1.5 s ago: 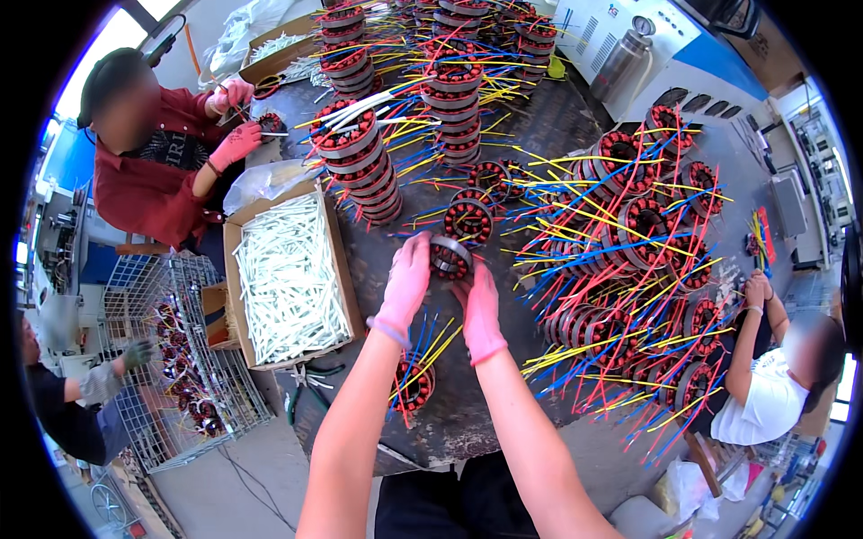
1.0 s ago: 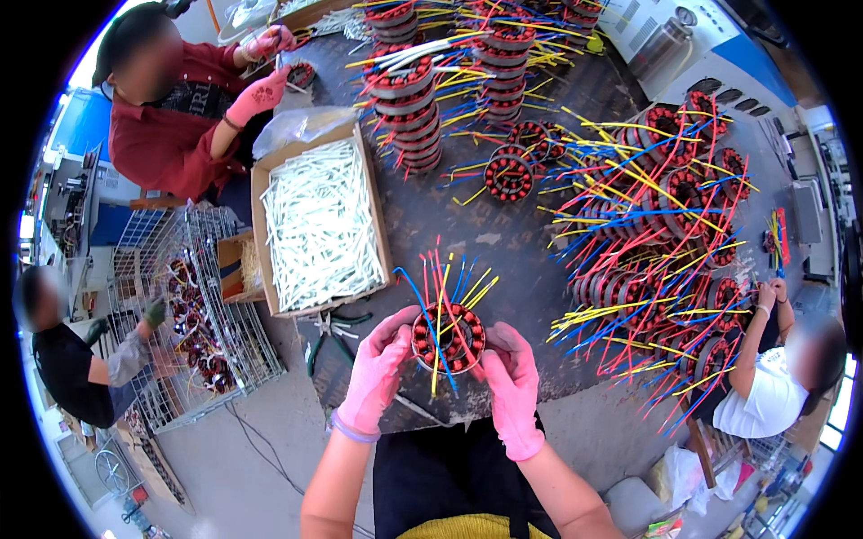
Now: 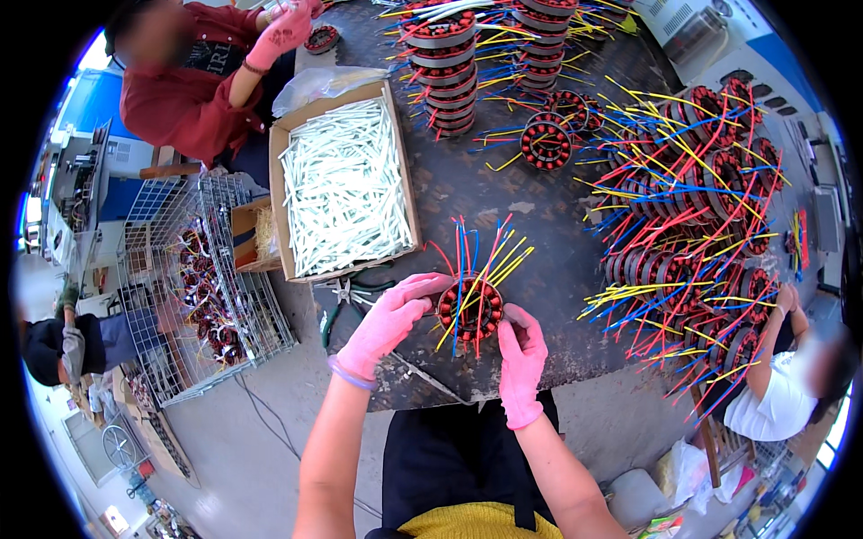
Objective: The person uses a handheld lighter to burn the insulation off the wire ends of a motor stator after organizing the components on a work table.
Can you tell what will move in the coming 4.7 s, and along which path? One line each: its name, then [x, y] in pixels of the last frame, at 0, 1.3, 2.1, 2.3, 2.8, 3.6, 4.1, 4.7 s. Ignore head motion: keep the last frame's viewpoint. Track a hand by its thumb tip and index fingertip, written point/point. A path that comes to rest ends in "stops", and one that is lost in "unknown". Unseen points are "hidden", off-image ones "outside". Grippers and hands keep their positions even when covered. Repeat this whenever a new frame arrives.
motor stator with colored wires: [546, 144] [546, 144] [513, 199] [488, 286] [475, 330] [476, 317] [470, 312] [466, 304]
left hand: [428, 307]/[449, 283] [389, 306]/[396, 281] [407, 258]/[438, 242] [434, 275]/[451, 246] [442, 328]/[447, 283] [435, 319]/[449, 284] [437, 300]/[439, 280] [422, 314]/[416, 290]
right hand: [503, 324]/[509, 306] [562, 197]/[571, 184] [529, 216]/[556, 200] [514, 317]/[534, 310] [515, 351]/[518, 320] [512, 337]/[520, 313] [488, 335]/[499, 316] [542, 138]/[550, 145]

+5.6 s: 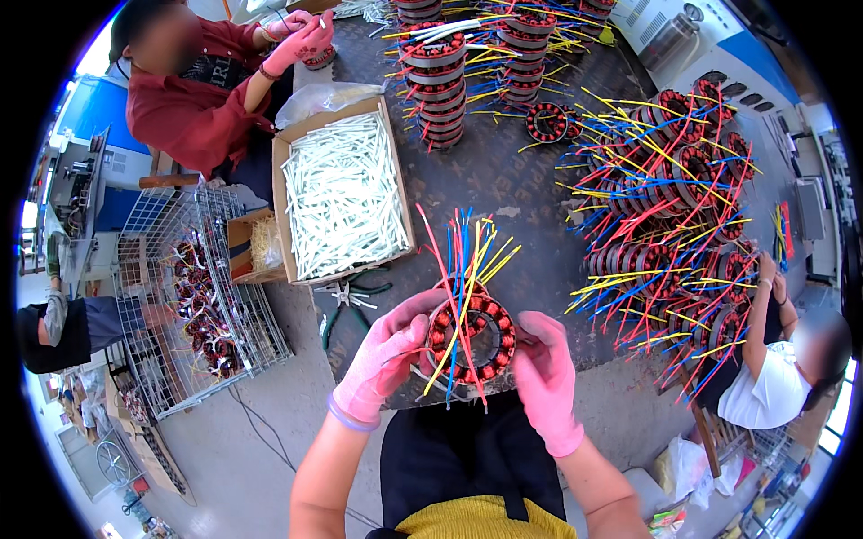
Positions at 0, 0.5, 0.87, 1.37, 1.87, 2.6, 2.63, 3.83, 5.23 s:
motor stator with colored wires: [471, 340] [466, 334] [465, 332] [467, 314] [464, 310] [467, 302] stops
motor stator with colored wires: [546, 123] [546, 123] [546, 123] [546, 123] [546, 123] [545, 127] [538, 129] [474, 337] [459, 411]
left hand: [424, 317]/[447, 295] [426, 330]/[432, 304] [425, 317]/[432, 303] [430, 315]/[435, 293] [424, 316]/[421, 290] [392, 315]/[388, 292] [392, 310]/[388, 285] [422, 310]/[445, 294] [423, 432]/[409, 439]
right hand: [505, 363]/[524, 321] [509, 343]/[506, 322] [506, 343]/[504, 324] [504, 330]/[505, 311] [536, 270]/[532, 257] [542, 131]/[552, 140] [539, 135]/[551, 140] [520, 329]/[505, 308] [493, 438]/[499, 434]

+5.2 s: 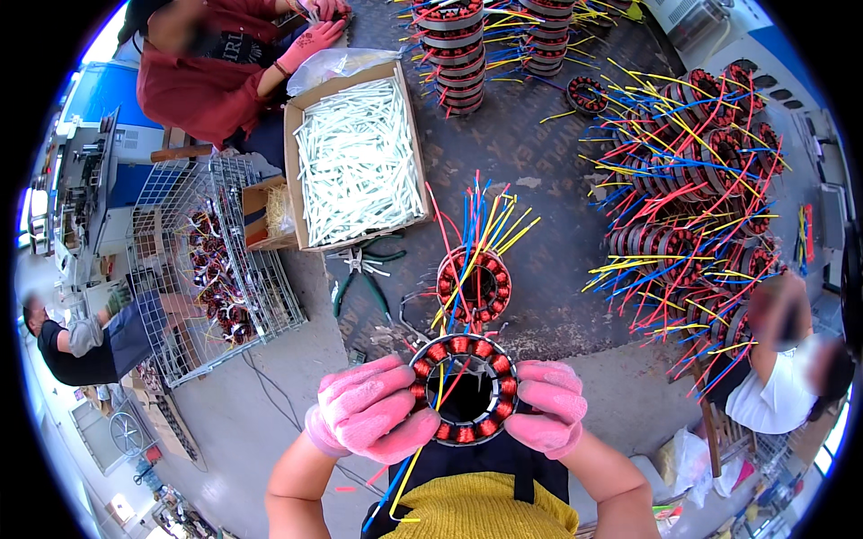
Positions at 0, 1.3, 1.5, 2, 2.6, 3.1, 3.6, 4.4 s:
motor stator with colored wires: [462, 389] [480, 290] stops
motor stator with colored wires: [587, 96] [587, 96] [587, 96] [585, 96] [551, 157] [575, 291] [578, 416] [591, 426]
left hand: [425, 409]/[409, 416] [464, 288]/[462, 255] [456, 281]/[458, 251] [425, 305]/[420, 268] [387, 284]/[376, 250] [419, 236]/[487, 222] [467, 417]/[509, 285] [491, 425]/[516, 313]
right hand: [498, 419]/[503, 416] [509, 326]/[520, 294] [536, 294]/[536, 273] [571, 113]/[578, 105] [597, 164]/[580, 166] [633, 294]/[589, 269] [667, 380]/[596, 327] [689, 405]/[612, 330]

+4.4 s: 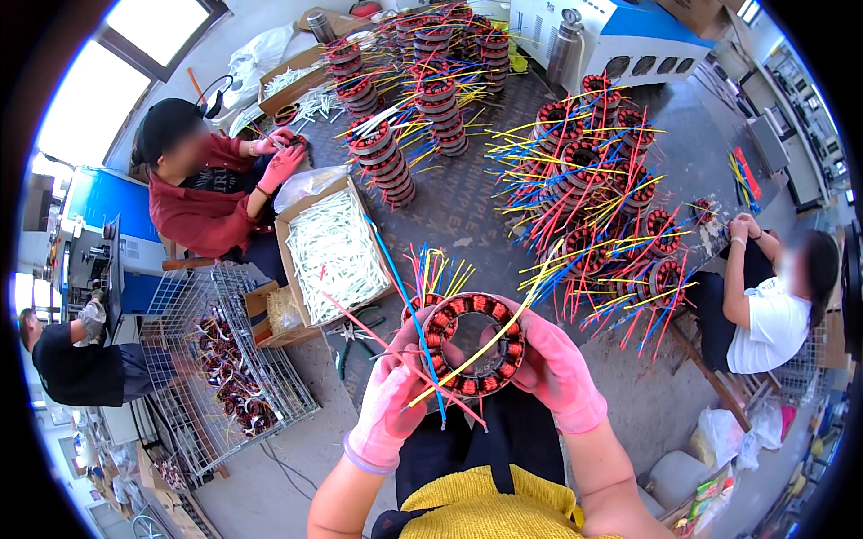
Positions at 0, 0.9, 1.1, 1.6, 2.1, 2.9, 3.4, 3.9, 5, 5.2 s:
motor stator with colored wires: [472, 345] [480, 345] [475, 340] [466, 338] [452, 340] [441, 342] [462, 340] [466, 344] [503, 353] [490, 360]
left hand: [412, 352]/[431, 309] [409, 354]/[422, 307] [405, 358]/[419, 306] [408, 351]/[422, 305] [403, 357]/[419, 302] [429, 319]/[432, 295] [435, 315]/[452, 298] [433, 288]/[452, 308] [502, 349]/[487, 325] [489, 348]/[480, 333]
right hand: [537, 317]/[488, 300] [537, 316]/[482, 299] [536, 312]/[483, 292] [522, 318]/[482, 292] [505, 320]/[478, 293] [474, 345]/[422, 366] [490, 346]/[438, 369] [495, 346]/[439, 371] [506, 374]/[478, 404] [506, 381]/[487, 420]

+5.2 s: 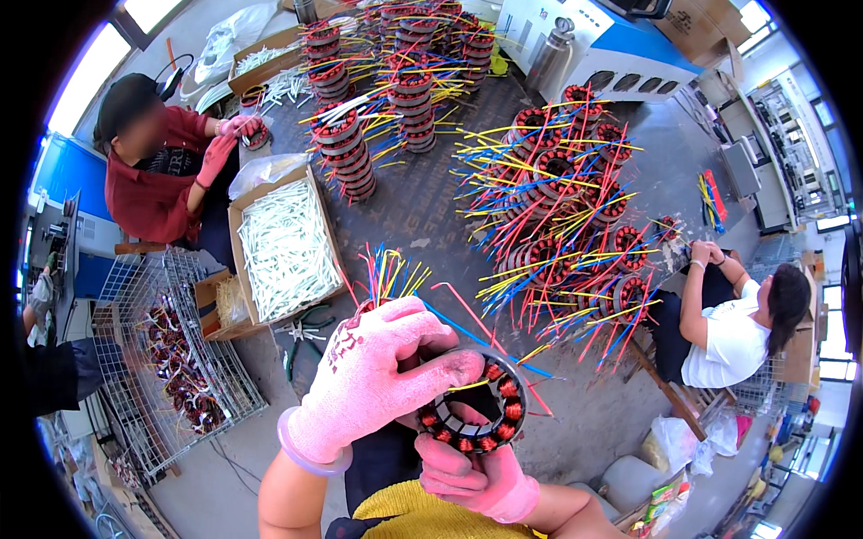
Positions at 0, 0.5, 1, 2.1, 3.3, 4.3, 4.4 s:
motor stator with colored wires: [471, 400] [484, 397] [498, 390] [530, 372] [417, 336] [406, 328] [396, 333]
left hand: [453, 367]/[444, 350] [449, 335]/[453, 348] [439, 311]/[472, 339] [475, 321]/[509, 318] [272, 336]/[272, 312] [408, 345]/[368, 297] [410, 354]/[375, 305]
right hand: [469, 400]/[450, 441] [470, 401]/[439, 431] [479, 395]/[429, 417] [513, 381]/[505, 421] [438, 335]/[435, 313] [424, 313]/[400, 316] [415, 309]/[385, 313]

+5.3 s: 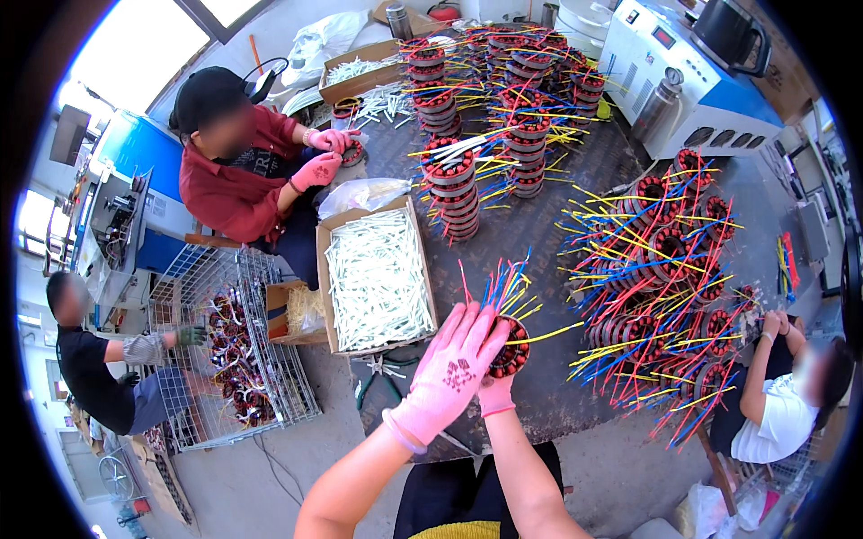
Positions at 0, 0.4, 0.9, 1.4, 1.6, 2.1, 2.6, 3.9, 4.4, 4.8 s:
motor stator with colored wires: [499, 346] [495, 258] [478, 229] [472, 214] [459, 189] [446, 153] [445, 146] stops
motor stator with colored wires: hidden hidden hidden hidden [458, 242] [456, 208] [455, 201] stops
left hand: [482, 373]/[505, 321] [479, 288]/[508, 232] [469, 227]/[453, 162] [460, 203]/[449, 155] [449, 181]/[443, 136] [436, 146]/[434, 108] [432, 139]/[433, 104] [423, 148]/[424, 115] [483, 374]/[477, 356] [494, 382]/[493, 381]
right hand: [516, 344]/[498, 323] [508, 272]/[488, 260] [493, 268]/[484, 262] [476, 255]/[480, 248] [464, 233]/[470, 228] [450, 198]/[461, 196] [450, 190]/[457, 189] [468, 264]/[458, 264] [490, 320]/[479, 317] [495, 323]/[482, 319]

